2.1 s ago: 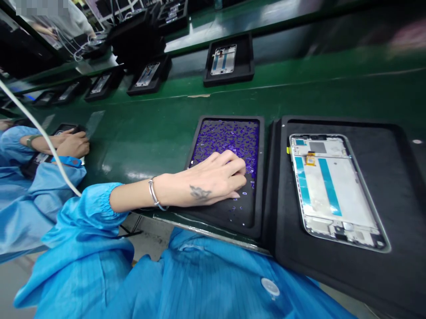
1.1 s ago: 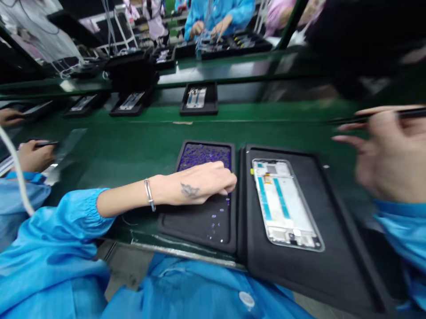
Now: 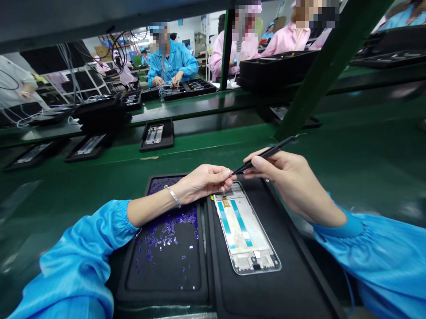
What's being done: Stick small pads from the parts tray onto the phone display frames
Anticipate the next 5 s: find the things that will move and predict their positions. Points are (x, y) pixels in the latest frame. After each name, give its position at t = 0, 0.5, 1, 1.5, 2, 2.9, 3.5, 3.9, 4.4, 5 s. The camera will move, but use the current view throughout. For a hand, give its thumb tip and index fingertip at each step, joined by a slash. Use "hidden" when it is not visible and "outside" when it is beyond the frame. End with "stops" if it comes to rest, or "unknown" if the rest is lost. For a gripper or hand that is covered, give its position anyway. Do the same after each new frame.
black tweezers: (265, 155) (262, 156) (268, 152) (246, 167) (241, 172) (241, 167) stops
left hand: (236, 170)/(234, 181) (238, 170)/(232, 181) (255, 292)/(242, 267) (236, 274)/(226, 269) (237, 264)/(226, 270) (235, 266)/(228, 272) (237, 266)/(230, 271) (235, 265)/(230, 270) stops
right hand: (250, 157)/(245, 160) (249, 157)/(245, 161) (254, 152)/(250, 160) (233, 172)/(231, 174) (230, 178)/(228, 178) (229, 173)/(229, 175) stops

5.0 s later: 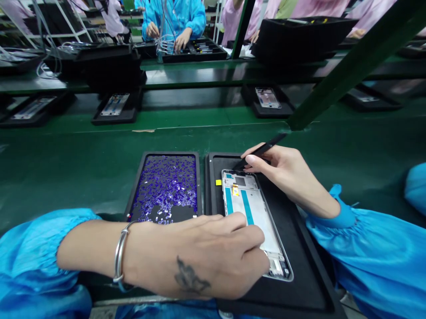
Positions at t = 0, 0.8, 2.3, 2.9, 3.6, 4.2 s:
black tweezers: (260, 151) (259, 153) (288, 139) (342, 121) (361, 120) (343, 130)
phone display frame: (253, 222) (253, 222) (256, 228) (272, 233) (202, 83) (205, 88)
black foam tray: (264, 232) (264, 232) (264, 232) (275, 237) (203, 94) (211, 87)
left hand: (242, 258)/(233, 261) (241, 261)/(233, 266) (246, 269)/(236, 266) (233, 281)/(224, 276) (189, 121)/(190, 113) (240, 119)/(242, 112)
right hand: (243, 156)/(242, 158) (244, 159)/(241, 160) (268, 143)/(263, 145) (320, 120)/(307, 123) (337, 120)/(318, 120) (326, 130)/(304, 132)

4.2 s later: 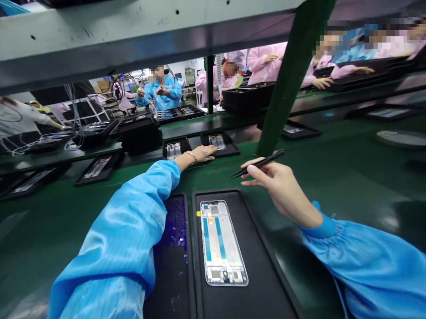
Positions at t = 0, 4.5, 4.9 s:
left hand: (215, 160)/(216, 154) (153, 262)/(154, 274) (217, 189)/(215, 189)

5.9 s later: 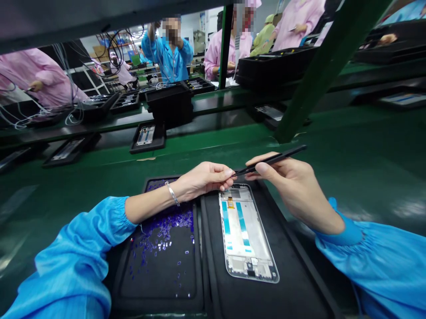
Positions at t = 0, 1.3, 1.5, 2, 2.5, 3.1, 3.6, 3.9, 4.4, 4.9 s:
black tweezers: (270, 160) (262, 156) (253, 163) (246, 171) (246, 176) (245, 169) (245, 169) (246, 171) (249, 170) (245, 178)
left hand: (240, 172)/(232, 181) (239, 275)/(230, 270) (241, 280)/(231, 270) (236, 280)/(221, 273) (234, 280)/(222, 272) (235, 279)/(221, 273) (236, 280)/(222, 273) (236, 274)/(226, 273) (253, 318)/(240, 292) outside/(241, 315)
right hand: (254, 163)/(247, 163) (248, 156)/(247, 163) (239, 167)/(238, 171) (234, 176)/(232, 178) (234, 180)/(230, 179) (232, 173)/(232, 176) (233, 173)/(232, 175) (235, 175)/(234, 176) (238, 173)/(236, 174) (235, 182)/(231, 180)

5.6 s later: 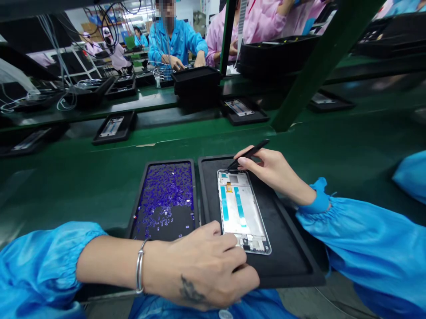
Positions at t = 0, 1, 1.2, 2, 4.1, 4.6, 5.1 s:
black tweezers: (248, 154) (295, 124) (295, 127) (341, 114) (262, 137) (270, 142) (257, 149)
phone display frame: (241, 211) (188, 116) (185, 115) (146, 114) stops
black foam tray: (252, 221) (193, 120) (188, 119) (167, 119) stops
phone display frame: (239, 107) (239, 107) (239, 107) (238, 111) (238, 195) stops
black foam tray: (243, 110) (243, 110) (243, 110) (241, 116) (249, 222) stops
left hand: (243, 291)/(235, 276) (184, 138)/(185, 132) (183, 134)/(184, 127) (224, 125)/(222, 121) (172, 229)/(173, 235) (222, 160)/(221, 165) (222, 157)/(216, 170)
right hand: (238, 158)/(236, 159) (279, 125)/(272, 127) (278, 127)/(270, 129) (324, 112)/(304, 117) (263, 128)/(257, 132) (243, 148)/(238, 147) (236, 154)/(231, 153)

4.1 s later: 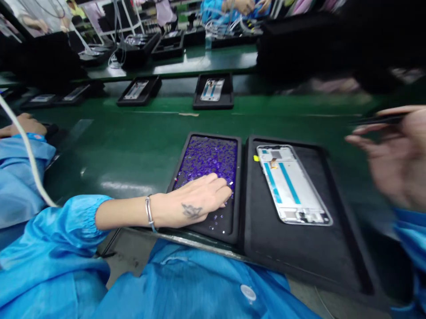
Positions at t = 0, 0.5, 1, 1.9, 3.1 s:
black tweezers: (386, 119) (424, 124) (386, 132) (380, 118) (376, 118)
phone display frame: (292, 184) (292, 184) (292, 184) (292, 184) (296, 199)
left hand: (222, 198)/(221, 204) (315, 140)/(300, 146) (315, 135)/(291, 151) (312, 131)/(293, 151) (291, 227)/(277, 222)
right hand: (401, 105)/(374, 112) (359, 127)/(345, 127) (340, 134)/(329, 134) (360, 116)/(335, 127) (348, 120)/(336, 129)

